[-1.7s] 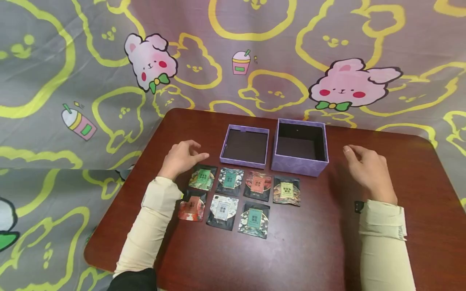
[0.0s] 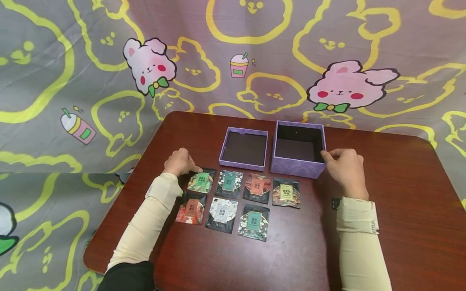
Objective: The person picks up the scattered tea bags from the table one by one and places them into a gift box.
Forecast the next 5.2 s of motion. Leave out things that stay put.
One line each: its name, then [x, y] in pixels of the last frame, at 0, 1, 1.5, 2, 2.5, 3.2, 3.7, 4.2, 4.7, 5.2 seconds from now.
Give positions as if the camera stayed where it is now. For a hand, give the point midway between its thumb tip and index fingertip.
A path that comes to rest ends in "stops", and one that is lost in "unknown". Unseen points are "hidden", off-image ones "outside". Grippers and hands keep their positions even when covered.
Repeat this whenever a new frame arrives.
light green tea bag: [202, 180] [202, 180] [203, 180] [203, 180] [202, 179] [205, 169] [221, 164] [253, 159] [268, 152] [280, 150]
left hand: [197, 171] [199, 171] [199, 170] [197, 170] [195, 166] [198, 157] [216, 149] [247, 141] [262, 135] [275, 134]

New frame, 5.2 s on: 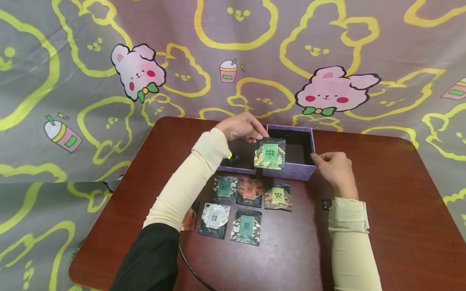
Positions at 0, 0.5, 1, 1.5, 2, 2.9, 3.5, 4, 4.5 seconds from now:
light green tea bag: [270, 154] [279, 149] [281, 144] [283, 146] [279, 158] stops
left hand: [265, 137] [274, 133] [276, 130] [277, 131] [268, 130] [245, 154] [234, 170] [223, 181] [207, 192]

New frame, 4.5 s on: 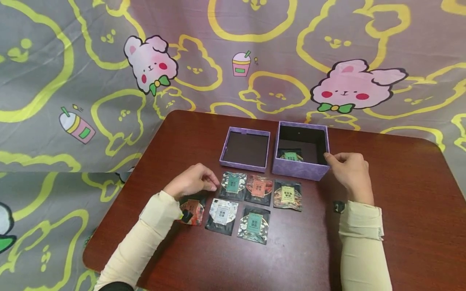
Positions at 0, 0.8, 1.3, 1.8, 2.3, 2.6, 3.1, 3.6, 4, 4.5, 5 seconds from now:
red-orange tea bag: [192, 212] [191, 210] [191, 210] [192, 211] [192, 207] [190, 205] [200, 198] [210, 195] [220, 193] [232, 191] [243, 190]
left hand: [216, 188] [190, 196] [187, 197] [185, 196] [184, 191] [183, 189] [194, 181] [204, 179] [212, 177] [223, 175] [233, 173]

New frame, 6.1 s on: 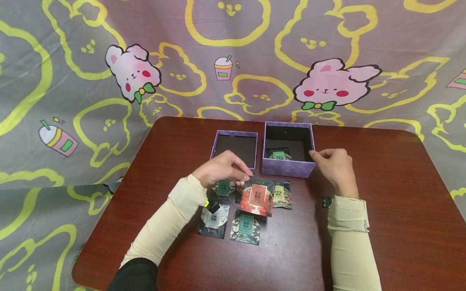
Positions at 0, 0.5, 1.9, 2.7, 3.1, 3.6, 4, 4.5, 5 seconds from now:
red-orange tea bag: [257, 196] [269, 199] [277, 173] [278, 159] [280, 153] [283, 142] [284, 143] [284, 156] [284, 156]
left hand: [250, 179] [261, 182] [268, 157] [269, 145] [272, 139] [275, 128] [276, 127] [262, 131] [250, 145]

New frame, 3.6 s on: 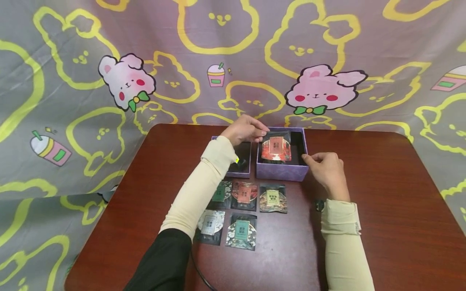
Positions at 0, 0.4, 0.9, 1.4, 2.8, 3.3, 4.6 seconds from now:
red-orange tea bag: [276, 146] [277, 147] [278, 160] stops
left hand: [267, 132] [268, 131] [254, 136] [243, 150] [224, 185] [210, 183] [210, 185]

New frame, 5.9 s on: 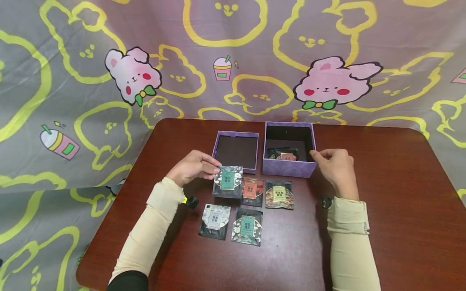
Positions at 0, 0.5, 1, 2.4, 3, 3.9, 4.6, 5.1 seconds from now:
teal patterned tea bag: [228, 181] [240, 174] [250, 170] [277, 163] [281, 157] [282, 143] [284, 138] [282, 154]
left hand: [220, 169] [232, 160] [242, 157] [267, 150] [271, 144] [273, 131] [274, 125] [272, 124]

